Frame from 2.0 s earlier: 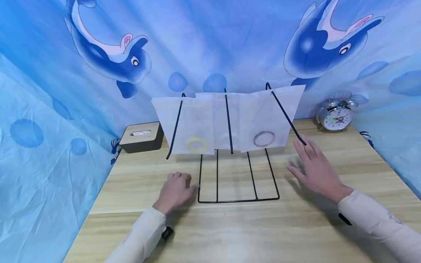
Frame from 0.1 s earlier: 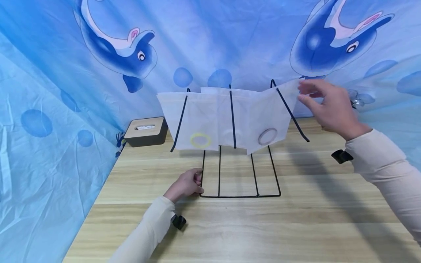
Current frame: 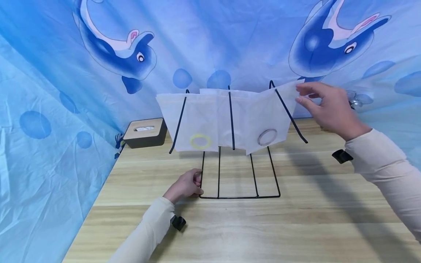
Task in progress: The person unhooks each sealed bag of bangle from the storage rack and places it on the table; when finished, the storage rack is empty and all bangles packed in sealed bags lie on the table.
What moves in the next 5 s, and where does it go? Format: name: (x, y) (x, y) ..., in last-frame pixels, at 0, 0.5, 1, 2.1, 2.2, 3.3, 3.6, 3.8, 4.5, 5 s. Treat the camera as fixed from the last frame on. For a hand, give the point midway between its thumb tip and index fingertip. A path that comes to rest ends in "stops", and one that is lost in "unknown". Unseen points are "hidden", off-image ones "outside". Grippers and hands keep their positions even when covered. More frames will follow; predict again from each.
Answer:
sealed bag with dark brown bangle: (269, 118) (268, 118) (265, 117) (275, 128) (276, 130) (300, 160) (308, 167) (313, 170) (322, 178) (314, 164)
right hand: (296, 90) (294, 87) (291, 91) (304, 101) (306, 103) (334, 124) (342, 127) (348, 130) (349, 141) (333, 128)

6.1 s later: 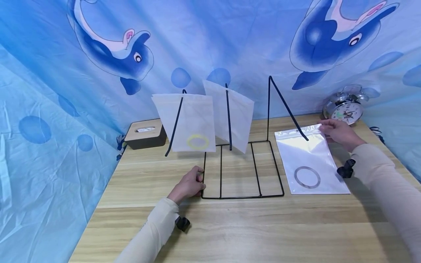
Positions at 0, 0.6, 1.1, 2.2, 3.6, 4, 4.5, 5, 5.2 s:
sealed bag with dark brown bangle: (310, 160) (307, 172) stops
sealed bag with clear white bangle: (231, 116) (231, 116) (231, 116) (232, 118) (231, 126) (233, 131) (232, 150) (234, 155) (235, 160)
right hand: (319, 124) (318, 122) (284, 122) (247, 107) (249, 110) (255, 116) (261, 121) (266, 130) (268, 133)

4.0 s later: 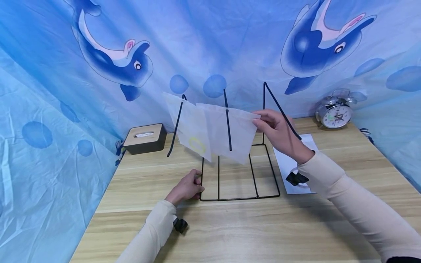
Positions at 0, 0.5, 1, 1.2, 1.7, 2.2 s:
sealed bag with clear white bangle: (229, 133) (228, 151) (230, 155) (231, 160) (232, 170) (234, 177)
right hand: (249, 118) (254, 123) (259, 131) (261, 133) (263, 143) (266, 145)

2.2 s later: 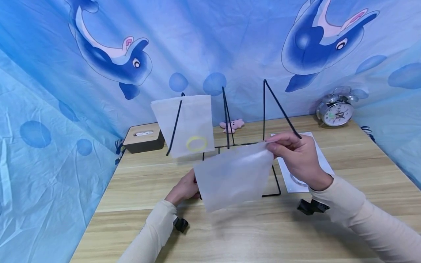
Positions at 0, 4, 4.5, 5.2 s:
sealed bag with clear white bangle: (234, 176) hidden hidden (362, 153)

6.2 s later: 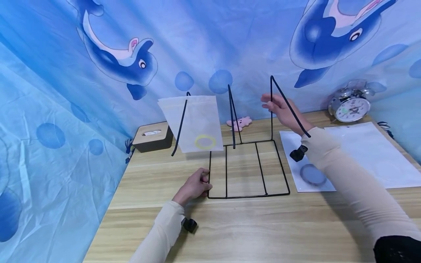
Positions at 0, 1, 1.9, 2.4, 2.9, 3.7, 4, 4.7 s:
sealed bag with yellow bangle: (194, 123) (194, 123) (194, 123) (194, 123) (201, 123) (202, 122) (201, 124) (202, 135)
left hand: (207, 180) (210, 178) (172, 154) (161, 122) (163, 103) (169, 102) (167, 107) (162, 125)
right hand: (263, 97) (268, 102) stops

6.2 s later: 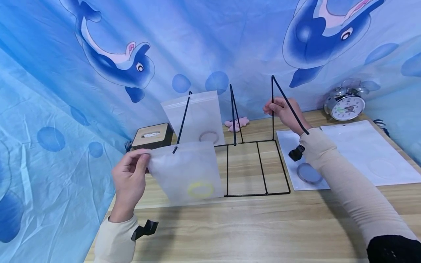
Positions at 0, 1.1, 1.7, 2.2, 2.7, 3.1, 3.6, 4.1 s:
sealed bag with yellow bangle: (186, 174) (175, 189) (181, 194) (183, 185) (185, 178) stops
left hand: (143, 153) (137, 164) (155, 163) (165, 156) (168, 151) stops

